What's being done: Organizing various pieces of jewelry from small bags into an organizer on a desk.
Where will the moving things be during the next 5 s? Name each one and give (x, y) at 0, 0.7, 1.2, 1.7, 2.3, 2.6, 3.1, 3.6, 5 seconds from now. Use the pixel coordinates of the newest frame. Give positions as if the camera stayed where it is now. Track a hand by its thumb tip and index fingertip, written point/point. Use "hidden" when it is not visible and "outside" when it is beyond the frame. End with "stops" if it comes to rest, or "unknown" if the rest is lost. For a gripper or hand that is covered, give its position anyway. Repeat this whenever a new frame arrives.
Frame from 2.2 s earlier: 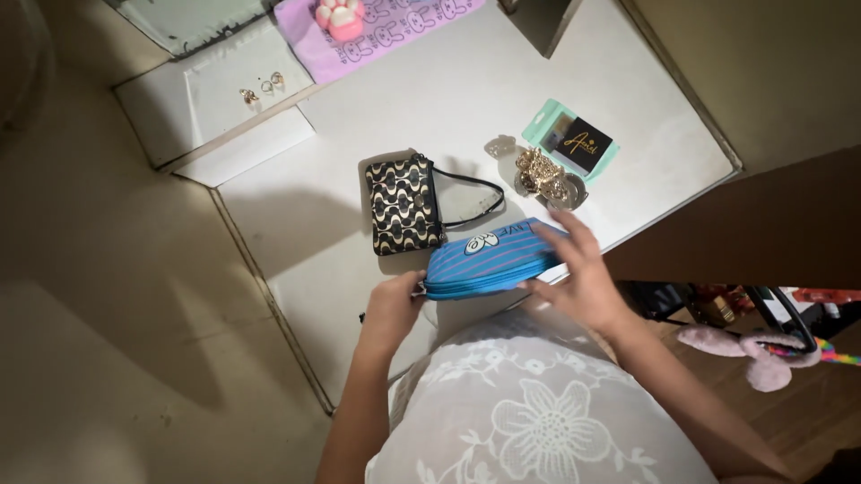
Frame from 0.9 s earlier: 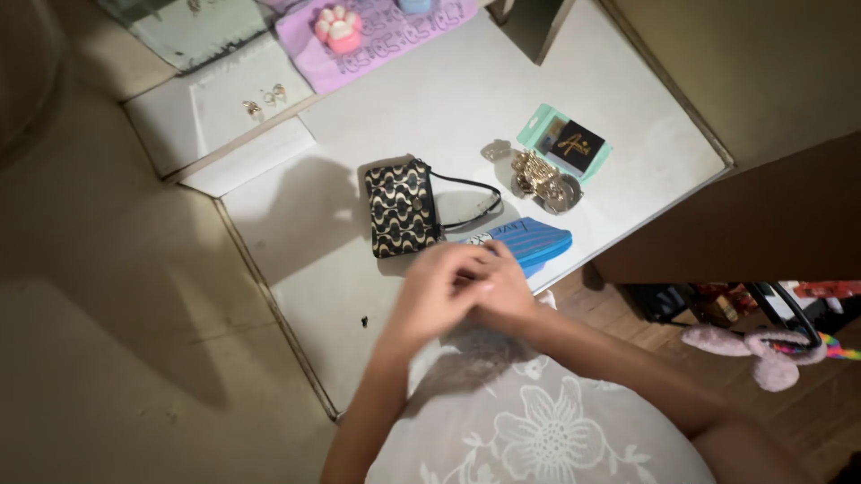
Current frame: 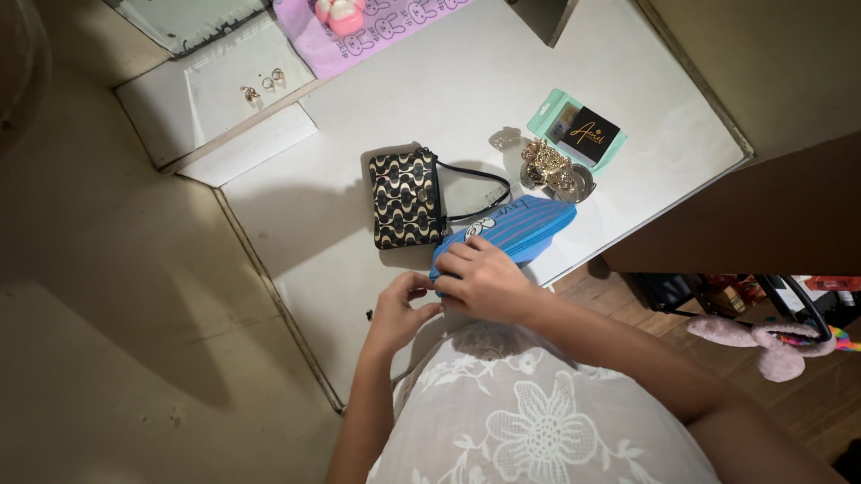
blue striped zip pouch: (506, 235) (501, 237) (508, 242) (512, 240) (514, 251) (506, 246) (515, 249) stops
left hand: (441, 307)/(431, 287) (457, 291)/(451, 268) (460, 291)/(455, 272) (487, 289)/(472, 248) (477, 213)/(492, 202) (451, 194)/(469, 188) (494, 264)/(501, 237) (491, 244)/(491, 227) (475, 236)/(489, 217)
right hand: (445, 307)/(441, 288) (477, 285)/(469, 270) (553, 242)/(557, 237) (579, 202)/(572, 212) (543, 298)/(542, 291) (548, 311)/(550, 306) (545, 302)/(543, 282) (570, 308)/(555, 296) (509, 255)/(491, 252)

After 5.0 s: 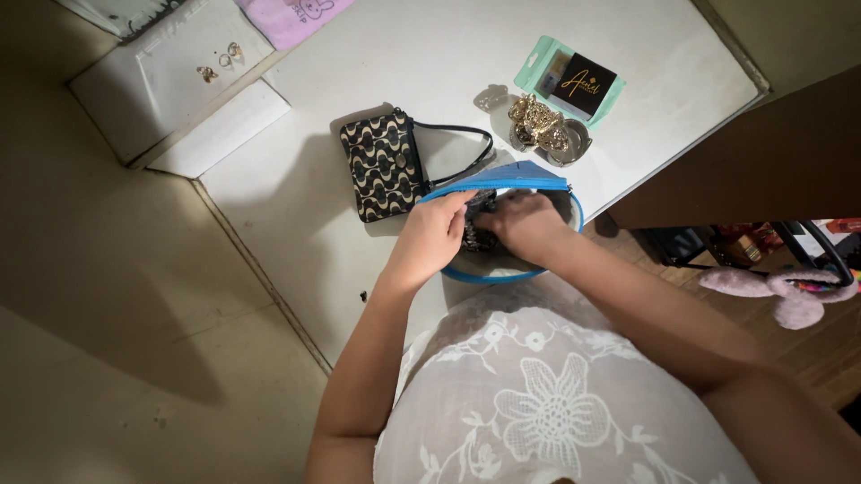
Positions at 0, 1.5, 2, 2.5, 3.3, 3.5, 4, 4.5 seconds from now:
blue striped zip pouch: (502, 221) (486, 224) (494, 222) (489, 225) stops
black and gold patterned wristlet: (382, 167) (382, 167) (382, 167) (382, 167) (358, 144) (355, 132) (356, 126) (371, 129)
silver flower brooch: hidden (516, 213) (533, 170) (444, 147) (438, 112) (429, 112) (411, 105) (416, 130)
left hand: (461, 210)/(475, 189) (447, 241)/(460, 203) (440, 235)/(466, 197) (433, 236)/(462, 201) (402, 153)/(352, 124) (379, 141)/(356, 142) (364, 157)/(349, 166) (390, 163)/(364, 169)
right hand: (501, 225)/(482, 223) (528, 230)/(529, 217) (539, 180)/(528, 158) (452, 143)/(442, 128) (453, 111)/(449, 95) (444, 113)/(431, 98) (427, 108)/(418, 86) (436, 131)/(448, 108)

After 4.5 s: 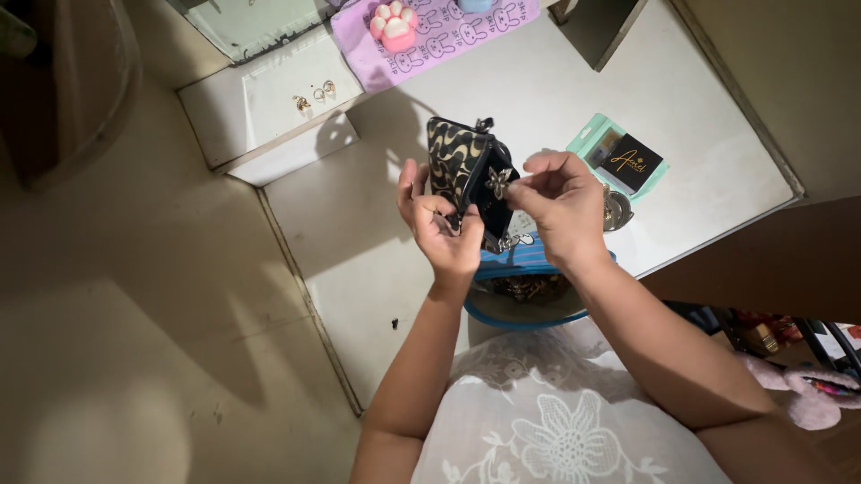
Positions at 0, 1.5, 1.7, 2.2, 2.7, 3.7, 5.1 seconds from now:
blue striped zip pouch: (527, 280) (527, 280) (527, 280) (544, 255) (539, 268) (545, 263) (579, 264)
black and gold patterned wristlet: (468, 179) (440, 190) (436, 190) (445, 199) stops
rhinestone necklace in plastic packet: hidden hidden hidden hidden (490, 269) (649, 235) (640, 234)
chunky gold chain necklace: hidden hidden hidden hidden hidden (522, 265) (545, 267)
left hand: (471, 209)/(449, 210) (457, 195)/(433, 193) (466, 197)/(445, 196) (497, 275)/(506, 260) (489, 304)/(501, 227) (490, 279)/(504, 249) (527, 284)/(540, 278)
right hand: (515, 187)/(529, 170) (609, 204)/(616, 198) (618, 208)/(630, 194) (536, 287)/(516, 273) (514, 282)/(494, 240) (634, 248)/(659, 216) (615, 244)/(643, 215)

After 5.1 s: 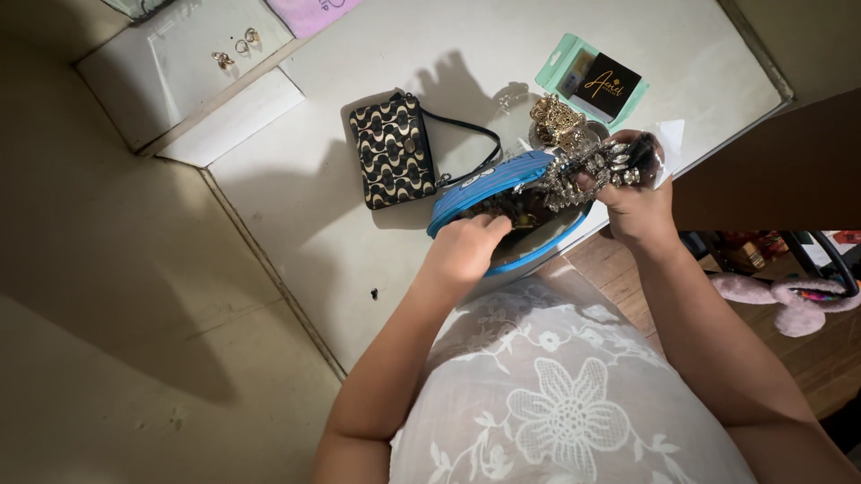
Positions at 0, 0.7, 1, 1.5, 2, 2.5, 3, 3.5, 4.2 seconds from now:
rhinestone necklace in plastic packet: (605, 167) (606, 166) (608, 162) (605, 166) (602, 166) (602, 170) (602, 169) (613, 184) (597, 201)
chunky gold chain necklace: (509, 215) (506, 224) (514, 218) (517, 216) (509, 201) (498, 202) (506, 201) (534, 207) (539, 208)
left hand: (490, 236)/(504, 228) (483, 248)/(480, 251) (476, 234)/(484, 236) (478, 218)/(480, 207) (469, 200)/(487, 194) (464, 189)/(492, 178) (477, 181)/(510, 175) (493, 201)/(532, 207) (520, 193)/(550, 196)
right hand: (580, 181)/(608, 144) (580, 181)/(609, 145) (582, 180)/(613, 143) (582, 182)/(609, 145) (588, 183)/(612, 142) (581, 193)/(606, 149) (578, 185)/(603, 147) (584, 201)/(606, 161) (558, 223)/(579, 174)

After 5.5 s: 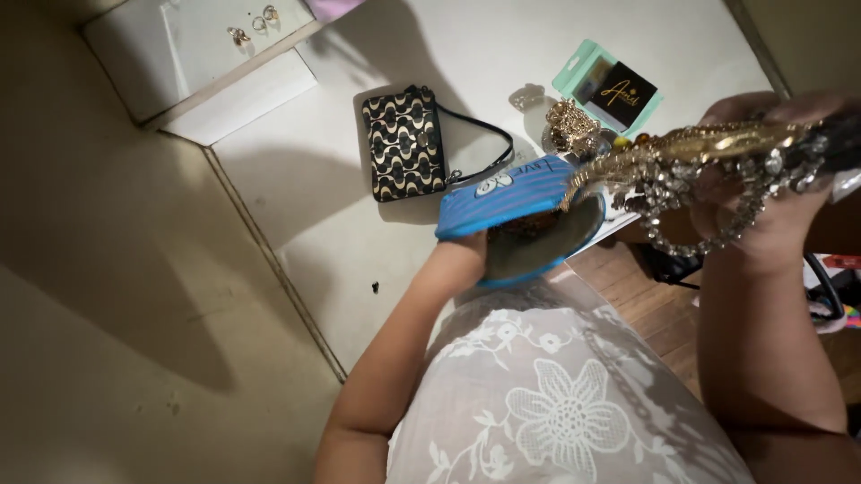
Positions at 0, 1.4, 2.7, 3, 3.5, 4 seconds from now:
blue striped zip pouch: (519, 221) (530, 237) (536, 235) (539, 242) stops
rhinestone necklace in plastic packet: (727, 188) (775, 327) (530, 250) stops
chunky gold chain necklace: (673, 151) (745, 252) hidden hidden hidden hidden
thin pendant necklace: hidden (493, 146) (508, 161) (511, 125) outside outside
left hand: (485, 226)/(499, 206) (517, 274)/(526, 239) (495, 150)/(495, 148) (518, 110)/(513, 113) outside outside
right hand: (741, 186)/(774, 118) outside (565, 257)/(568, 233) (602, 197)/(600, 181) (672, 4)/(560, 22) (689, 20)/(577, 6)

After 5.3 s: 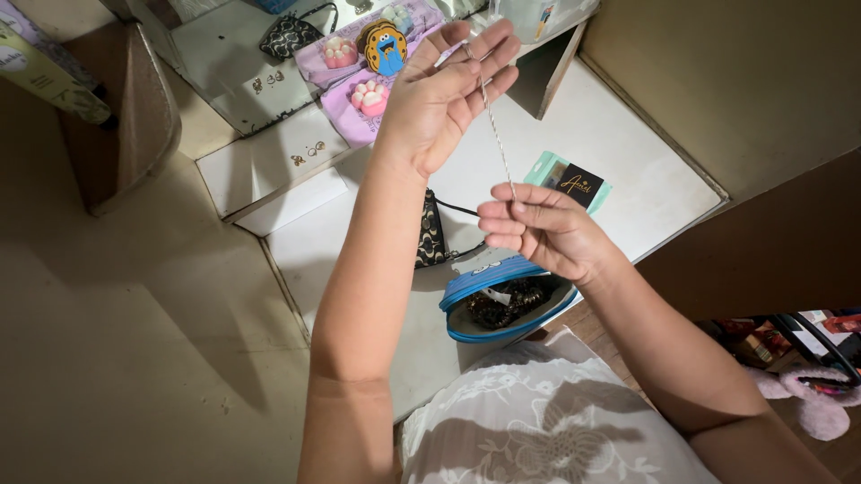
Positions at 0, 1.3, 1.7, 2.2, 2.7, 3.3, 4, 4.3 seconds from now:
thin pendant necklace: (499, 141) (485, 160) (486, 112) (498, 149) (499, 135) (524, 110) (537, 115) (543, 114)
left hand: (473, 64)/(466, 30) (470, 67)/(465, 27) (486, 78)/(477, 33) (487, 83)/(480, 32) (489, 103)/(502, 73) (495, 155)/(518, 145) (491, 158)/(531, 138) (496, 173)/(538, 148)
right hand: (518, 204)/(496, 192) (510, 234)/(491, 231) (506, 142)/(500, 126) (501, 119)/(504, 115) (548, 35)/(541, 42) outside/(572, 2) outside/(581, 13) (617, 2)/(593, 19)

